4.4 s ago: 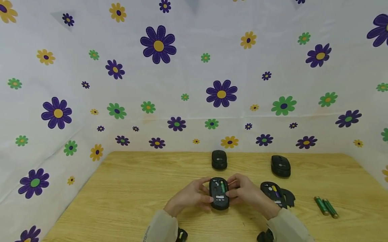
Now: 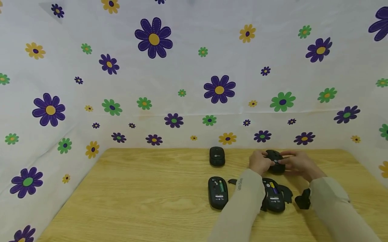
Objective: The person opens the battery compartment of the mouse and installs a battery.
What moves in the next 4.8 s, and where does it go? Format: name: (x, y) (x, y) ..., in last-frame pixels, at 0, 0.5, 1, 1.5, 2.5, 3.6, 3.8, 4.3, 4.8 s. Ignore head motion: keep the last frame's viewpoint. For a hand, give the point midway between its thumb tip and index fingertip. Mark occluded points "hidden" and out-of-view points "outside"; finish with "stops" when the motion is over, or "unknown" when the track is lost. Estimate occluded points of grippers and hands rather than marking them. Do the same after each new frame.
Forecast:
black wireless mouse with red sensor light: (275, 162) (272, 154) (266, 153) (263, 161) (249, 174) (241, 192) stops
right hand: (278, 156) (277, 150) (271, 148) (269, 154) (256, 165) (247, 180) (246, 180) (246, 181) (242, 180)

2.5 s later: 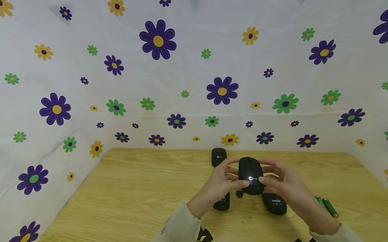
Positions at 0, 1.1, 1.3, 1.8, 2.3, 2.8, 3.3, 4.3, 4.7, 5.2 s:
black wireless mouse with red sensor light: (251, 175) (243, 193) (242, 194) (241, 192) (241, 192) (236, 190) (238, 193) (241, 199) stops
left hand: (244, 170) (235, 185) (234, 185) (235, 185) (235, 184) (234, 186) (234, 182) (237, 187) stops
right hand: (258, 166) (249, 182) (248, 182) (247, 182) (244, 181) (245, 184) (245, 177) (244, 182) stops

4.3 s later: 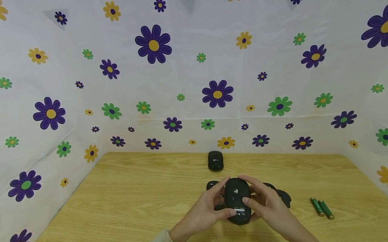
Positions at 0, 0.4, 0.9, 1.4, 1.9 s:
curved black battery cover: (243, 184) (243, 184) (243, 183) (248, 169) (264, 157)
right hand: (240, 184) (240, 185) (241, 184) (245, 177) (264, 162)

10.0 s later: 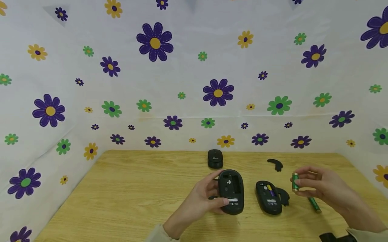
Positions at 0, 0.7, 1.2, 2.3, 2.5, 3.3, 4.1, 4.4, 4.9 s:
black wireless mouse with red sensor light: (231, 192) (239, 197) stops
green AA battery: (295, 182) (279, 180) (265, 181) (250, 189) (249, 189) (244, 192) stops
left hand: (227, 182) (234, 187) stops
right hand: (293, 175) (278, 173) (265, 174) (253, 179) (252, 181) (246, 183) (238, 178) stops

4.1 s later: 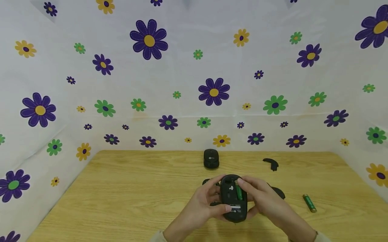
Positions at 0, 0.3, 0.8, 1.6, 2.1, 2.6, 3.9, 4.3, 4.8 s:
black wireless mouse with red sensor light: (233, 198) (234, 198) (234, 199) (234, 198) (234, 199) (234, 199) (241, 193) (242, 184) (245, 175)
green AA battery: (239, 191) (239, 192) (240, 192) (239, 192) (239, 192) (240, 193) (246, 187) (246, 177) (250, 168)
left hand: (229, 187) (230, 187) (230, 188) (229, 188) (229, 188) (230, 188) (236, 181) (236, 174) (238, 168)
right hand: (234, 178) (233, 178) (232, 179) (234, 178) (233, 177) (234, 179) (241, 173) (245, 169) (251, 163)

